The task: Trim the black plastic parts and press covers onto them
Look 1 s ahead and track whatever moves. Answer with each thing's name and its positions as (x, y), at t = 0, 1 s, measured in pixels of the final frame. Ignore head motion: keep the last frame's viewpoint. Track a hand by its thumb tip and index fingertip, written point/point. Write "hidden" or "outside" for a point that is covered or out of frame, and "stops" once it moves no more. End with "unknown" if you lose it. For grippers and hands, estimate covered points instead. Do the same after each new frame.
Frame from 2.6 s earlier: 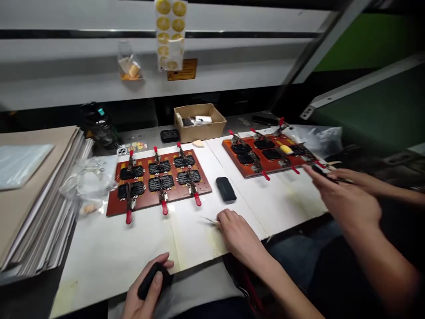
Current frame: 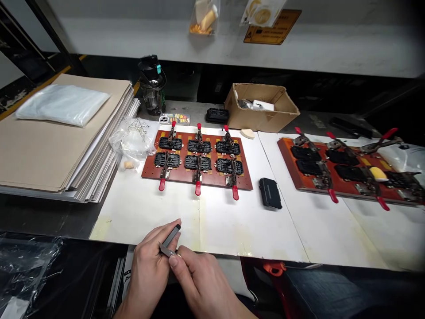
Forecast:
white-handled trimming knife: (173, 254) (190, 226)
left hand: (177, 236)/(180, 221) (178, 236)/(185, 229)
right hand: (171, 255)/(182, 276) (178, 228)/(179, 231)

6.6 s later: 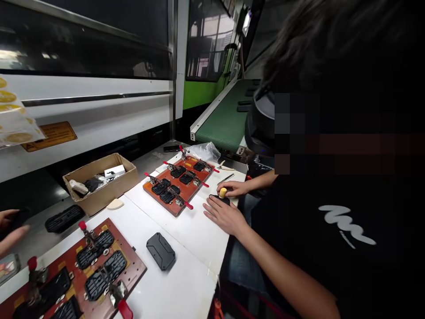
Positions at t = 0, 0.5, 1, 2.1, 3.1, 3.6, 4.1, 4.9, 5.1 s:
right hand: (232, 196)/(209, 198) outside outside outside outside outside outside outside unknown

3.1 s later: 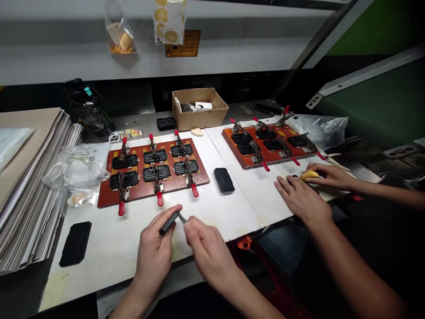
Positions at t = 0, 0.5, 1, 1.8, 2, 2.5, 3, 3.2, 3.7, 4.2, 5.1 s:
black plastic cover: (169, 222) (169, 223) (170, 224) (163, 235) (164, 236) (162, 237) (163, 236) (163, 236) (160, 232) stops
white-handled trimming knife: (185, 222) (171, 232) (196, 232) (196, 211) (163, 250) (160, 250) (161, 249) (164, 249) (170, 244) (165, 244) (193, 222)
left hand: (172, 225)/(180, 206) (171, 229)/(179, 206) (172, 222)/(170, 205) (171, 233)/(177, 222) (171, 241)/(177, 222) (168, 241)/(175, 221) (169, 240)/(175, 220) (169, 240)/(174, 221) (163, 235)/(169, 217) (161, 241)/(169, 218) (168, 229)/(169, 217)
right hand: (187, 221)/(192, 239) (172, 233)/(180, 251) (191, 220)/(189, 211) (191, 219)/(186, 228) (161, 259)/(163, 262) (161, 255)/(162, 262) (162, 255)/(165, 264) (163, 254)/(167, 264) (173, 243)/(185, 259) (163, 247)/(175, 263) (175, 216)/(176, 223)

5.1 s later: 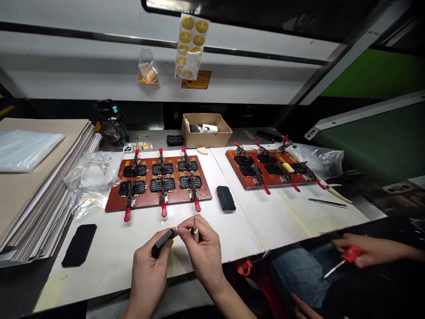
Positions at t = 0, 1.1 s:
black plastic cover: (163, 242) (111, 244)
white-handled trimming knife: (196, 233) (162, 249)
left hand: (172, 238)/(173, 228) (106, 243)/(86, 229)
right hand: (180, 225)/(180, 232) (154, 252)/(155, 257)

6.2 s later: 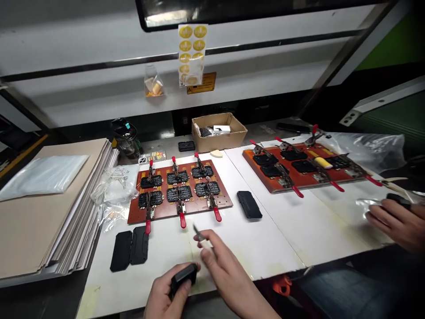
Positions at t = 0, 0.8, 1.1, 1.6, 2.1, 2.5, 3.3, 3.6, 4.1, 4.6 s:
black plastic cover: (184, 278) (175, 278) (173, 279) (171, 282) (173, 278) (172, 268) (178, 274) stops
white-handled trimming knife: (201, 238) (172, 295) (172, 291) (204, 248) (185, 288) (200, 273) (176, 292) (174, 291) (177, 289) (188, 269)
left hand: (189, 277)/(194, 265) (177, 282)/(180, 258) (178, 282)/(178, 260) (173, 276)/(179, 261) (175, 281)/(175, 257) (174, 262)/(169, 251) (185, 269)/(189, 253) stops
right hand: (202, 252)/(197, 249) (172, 300)/outside (172, 296)/outside (203, 250)/(209, 277) (163, 300)/(184, 311) (183, 277)/(189, 264) (178, 297)/(185, 317) (178, 292)/(186, 314) (178, 292)/(185, 312) (187, 271)/(198, 298)

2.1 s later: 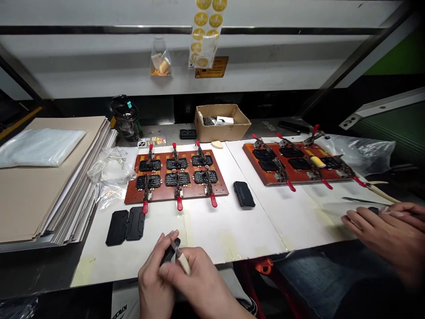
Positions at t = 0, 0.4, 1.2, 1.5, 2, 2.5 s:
black plastic cover: (170, 252) (169, 243) (174, 249) stops
white-handled trimming knife: (182, 260) (196, 248) (173, 263) (171, 262) (174, 261) (186, 244)
left hand: (171, 254)/(172, 234) (173, 237)/(167, 229) (182, 245)/(186, 231) stops
right hand: (161, 268)/(180, 279) (179, 251)/(185, 241) (176, 267)/(181, 284) (176, 263)/(181, 281) (176, 263)/(180, 280) (185, 246)/(193, 269)

